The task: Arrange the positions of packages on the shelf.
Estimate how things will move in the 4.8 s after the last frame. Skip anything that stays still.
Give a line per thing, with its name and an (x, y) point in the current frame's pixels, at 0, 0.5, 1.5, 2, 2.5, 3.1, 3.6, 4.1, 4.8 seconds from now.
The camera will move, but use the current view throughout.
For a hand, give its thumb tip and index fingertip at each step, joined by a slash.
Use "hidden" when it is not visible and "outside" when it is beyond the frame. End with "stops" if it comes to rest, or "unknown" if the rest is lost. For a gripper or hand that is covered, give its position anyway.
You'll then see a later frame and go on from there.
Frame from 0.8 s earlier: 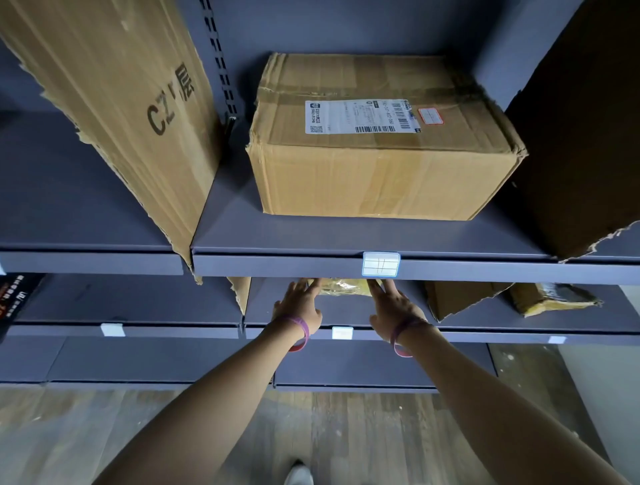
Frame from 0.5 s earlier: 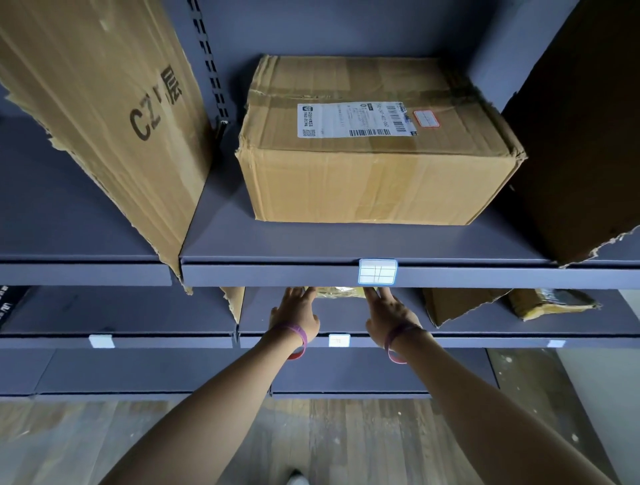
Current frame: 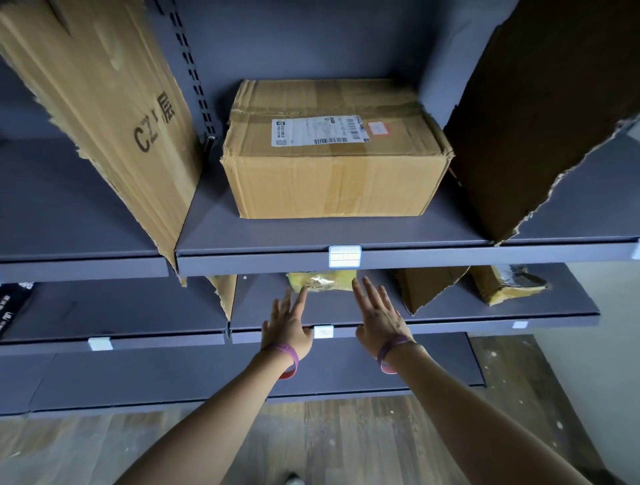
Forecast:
small orange package with label: (508, 283) (508, 283) (508, 283) (508, 283) (523, 277) (536, 275) (548, 274) stops
left hand: (306, 325)/(304, 284) (430, 406)/(415, 350) (555, 341)/(544, 299) (528, 314)/(513, 274) (526, 306)/(515, 268) (534, 302)/(523, 265) (611, 314)/(595, 269) outside unknown
right hand: (367, 321)/(357, 275) (485, 398)/(480, 338) (601, 358)/(590, 308) (568, 320)/(550, 282) (553, 307)/(544, 269) (555, 307)/(545, 269) (622, 322)/(616, 270) outside outside

